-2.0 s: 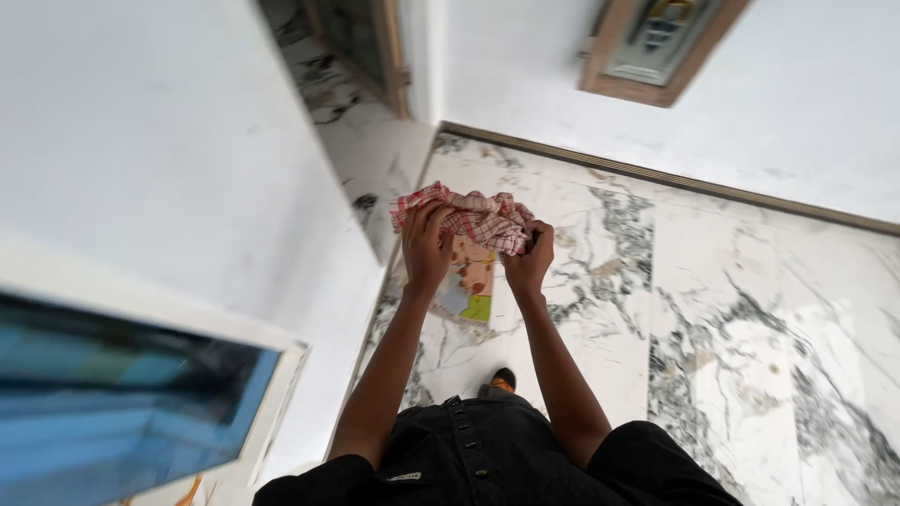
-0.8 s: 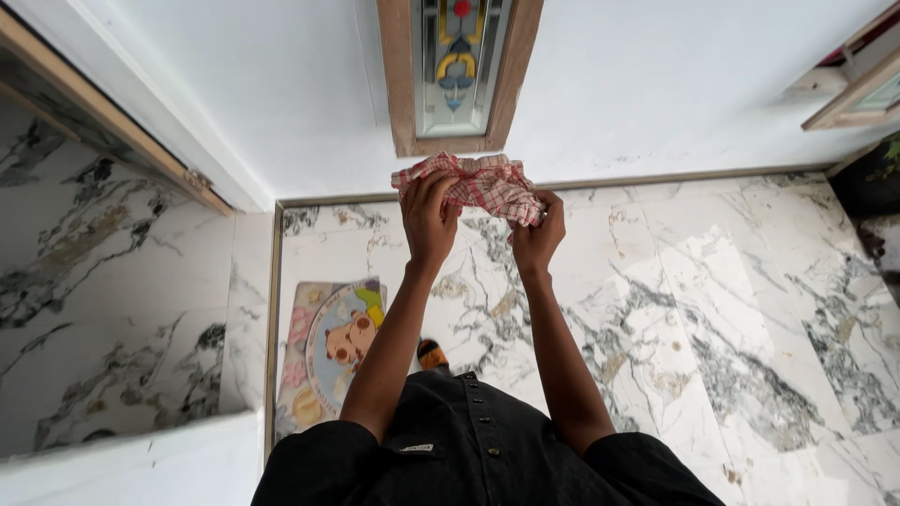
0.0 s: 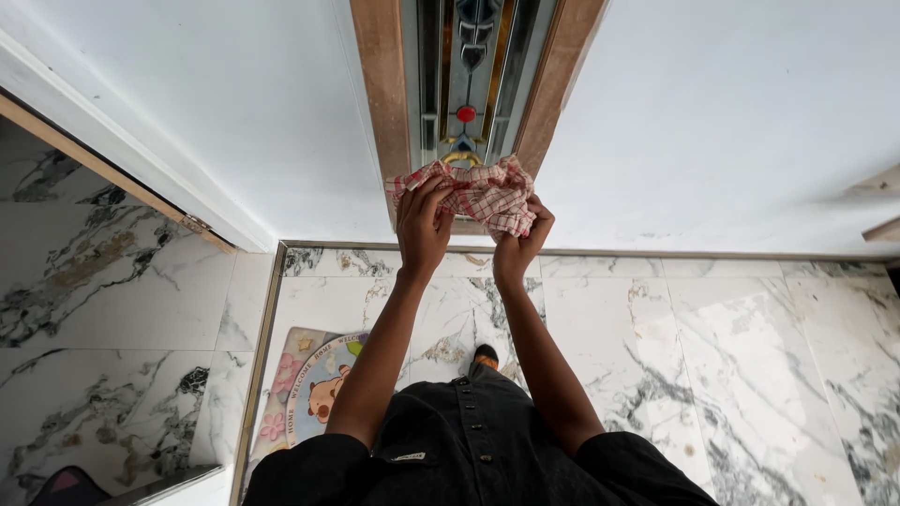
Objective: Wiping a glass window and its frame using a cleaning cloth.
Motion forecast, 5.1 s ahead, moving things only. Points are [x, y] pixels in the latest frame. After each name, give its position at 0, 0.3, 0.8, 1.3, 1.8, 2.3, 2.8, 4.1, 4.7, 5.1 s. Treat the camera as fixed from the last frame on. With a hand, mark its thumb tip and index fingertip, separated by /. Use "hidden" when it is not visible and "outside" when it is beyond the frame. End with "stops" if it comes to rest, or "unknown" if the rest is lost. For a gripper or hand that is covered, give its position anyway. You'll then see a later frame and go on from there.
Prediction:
red and white checkered cloth: [471, 193] [487, 137] [482, 78] [464, 100] outside outside [475, 4] outside [460, 105] [461, 98]
left hand: [446, 211]/[448, 188] [461, 154]/[466, 123] [456, 98]/[457, 64] [448, 120]/[449, 105] [458, 12]/outside outside [473, 25]/[461, 13] outside [446, 126]/[442, 112] [449, 114]/[444, 92]
right hand: [513, 212]/[527, 203] [528, 164]/[539, 135] [519, 104]/[536, 70] [460, 125]/[487, 91] [489, 15]/outside outside [473, 26]/[490, 12] outside [464, 117]/[482, 90] [462, 113]/[487, 81]

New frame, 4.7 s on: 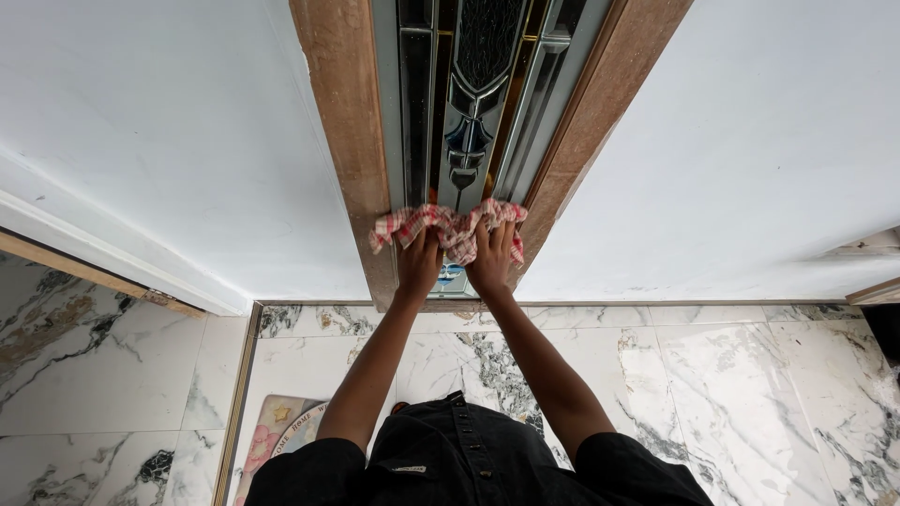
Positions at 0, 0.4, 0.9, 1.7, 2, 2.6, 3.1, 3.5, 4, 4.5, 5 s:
red and white checkered cloth: [456, 228] [456, 224] [485, 77] [482, 109] [489, 51] [491, 77] [477, 124] [484, 88] [474, 121] [458, 205] [460, 206]
left hand: [439, 248]/[436, 235] [443, 240]/[438, 219] [464, 107]/[455, 73] [462, 138]/[460, 107] [466, 88]/[461, 33] [449, 98]/[458, 68] [457, 148]/[451, 111] [437, 114]/[454, 66] [442, 138]/[458, 99] [457, 211]/[443, 186] [445, 219]/[446, 192]
right hand: [459, 239]/[480, 215] [458, 237]/[486, 208] [487, 105]/[531, 58] [497, 144]/[524, 105] [485, 87]/[545, 36] [504, 93]/[530, 58] [480, 135]/[521, 111] [487, 101]/[528, 73] [480, 134]/[516, 111] [455, 221]/[490, 196] [461, 224]/[494, 196]

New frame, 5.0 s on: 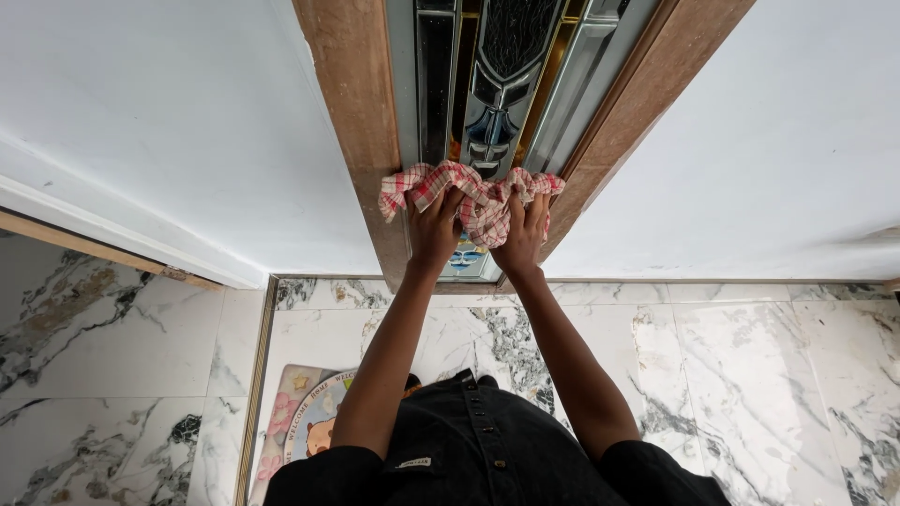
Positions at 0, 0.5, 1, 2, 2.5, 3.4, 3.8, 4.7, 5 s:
red and white checkered cloth: [478, 198] [484, 151] [551, 43] [497, 115] [531, 52] [469, 229] [482, 175] [477, 178] [468, 231]
left hand: [462, 211]/[464, 183] [490, 168]/[467, 126] [489, 24]/[477, 42] [483, 144]/[473, 105] [468, 53]/[486, 8] [458, 237]/[456, 217] [465, 188]/[460, 165] [459, 193]/[461, 166] [449, 246]/[454, 221]
right hand: [479, 216]/[515, 188] [478, 173]/[529, 141] [543, 28]/outside [498, 121]/[546, 85] [521, 49]/[572, 12] [476, 242]/[497, 216] [484, 185]/[519, 155] [484, 178]/[501, 164] [497, 248]/[485, 229]

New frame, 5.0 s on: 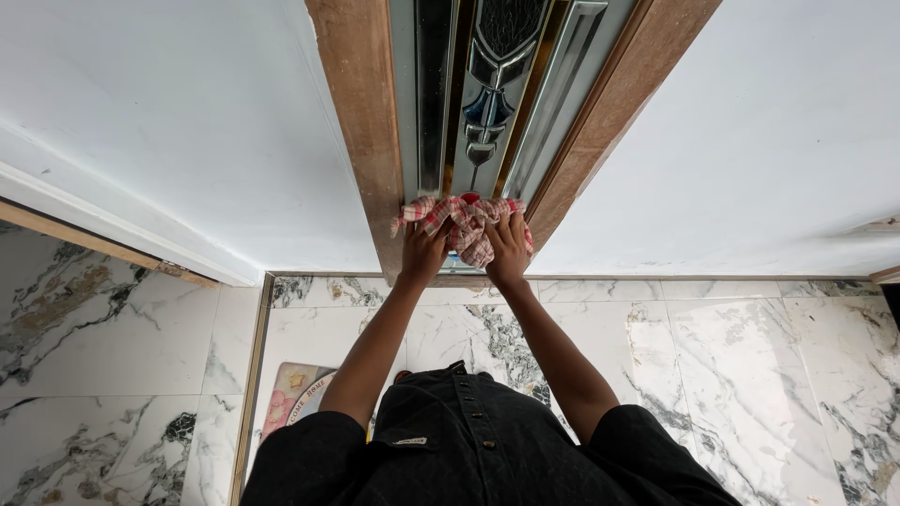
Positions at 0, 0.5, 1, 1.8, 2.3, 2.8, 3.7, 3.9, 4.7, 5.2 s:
red and white checkered cloth: [468, 224] [479, 147] [499, 51] [459, 234] [475, 144] [518, 61] [504, 69] [491, 80] [465, 226] [471, 203]
left hand: [449, 239]/[455, 214] [466, 163]/[463, 128] [472, 80]/[473, 34] [444, 247]/[446, 233] [468, 163]/[463, 135] unknown
right hand: [497, 241]/[485, 222] [478, 166]/[509, 129] [498, 68]/[540, 26] [472, 246]/[472, 226] [472, 162]/[508, 127] [511, 64]/[555, 28] [524, 50]/[548, 32] [513, 73]/[539, 83] [478, 224]/[483, 216] [483, 197]/[496, 196]

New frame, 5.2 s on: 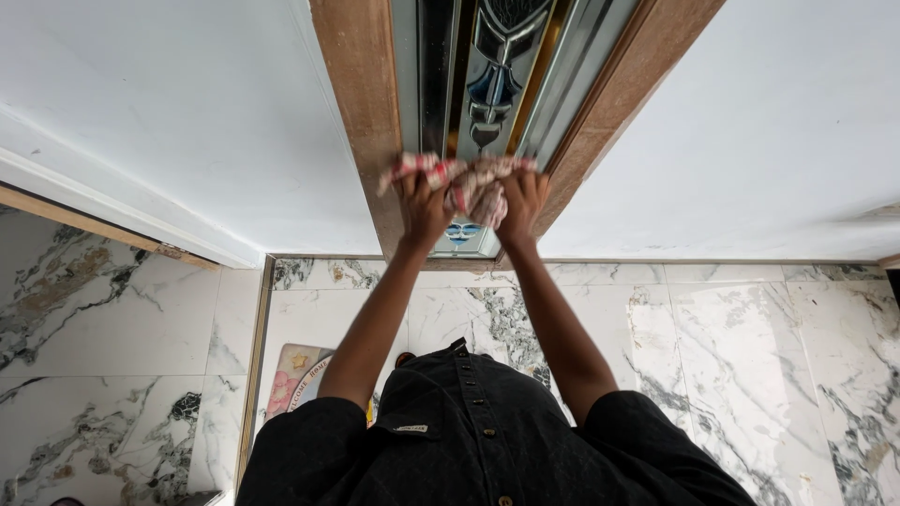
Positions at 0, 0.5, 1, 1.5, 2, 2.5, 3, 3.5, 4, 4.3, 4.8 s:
red and white checkered cloth: [472, 184] [487, 78] [464, 213] [468, 194] [523, 47] [472, 202] [532, 236] [840, 408] outside outside outside
left hand: [459, 190]/[450, 174] [478, 92]/[469, 62] [450, 209]/[452, 197] [465, 198]/[457, 178] [480, 56]/outside [461, 209]/[458, 193] [510, 249]/[521, 222] [795, 395]/[843, 392] outside outside outside
right hand: [485, 178]/[498, 177] [505, 87]/[529, 76] [490, 217]/[488, 209] [489, 193]/[491, 188] [537, 34]/outside [501, 208]/[496, 188] [548, 249]/[570, 227] [831, 429]/outside outside outside outside

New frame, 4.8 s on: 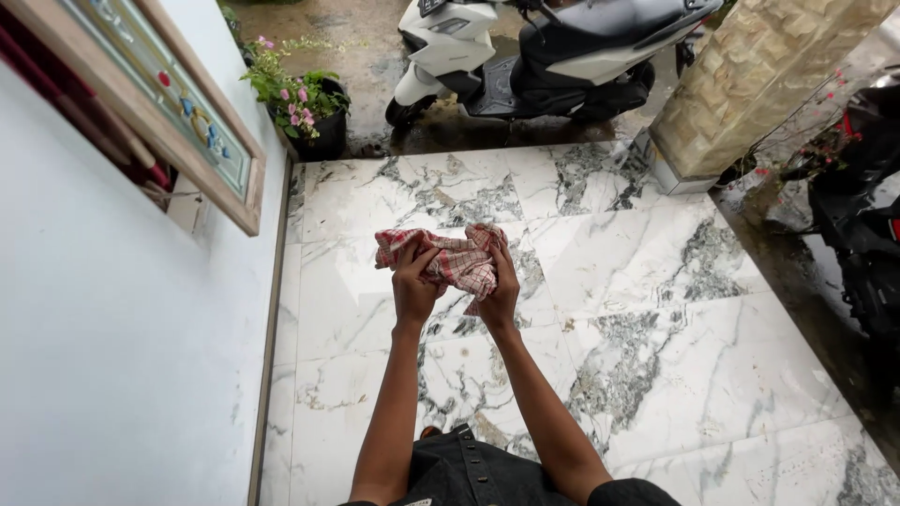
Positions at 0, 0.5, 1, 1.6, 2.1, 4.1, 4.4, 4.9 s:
red and white checkered cloth: [453, 260] [446, 159] [454, 47] [381, 3] outside outside outside outside
left hand: [449, 279]/[437, 247] [441, 171]/[431, 148] [446, 58]/[440, 40] [375, 13]/outside outside outside outside [130, 3]/outside
right hand: [472, 268]/[492, 239] [459, 166]/[481, 140] [467, 54]/[477, 28] [396, 6]/outside outside unknown

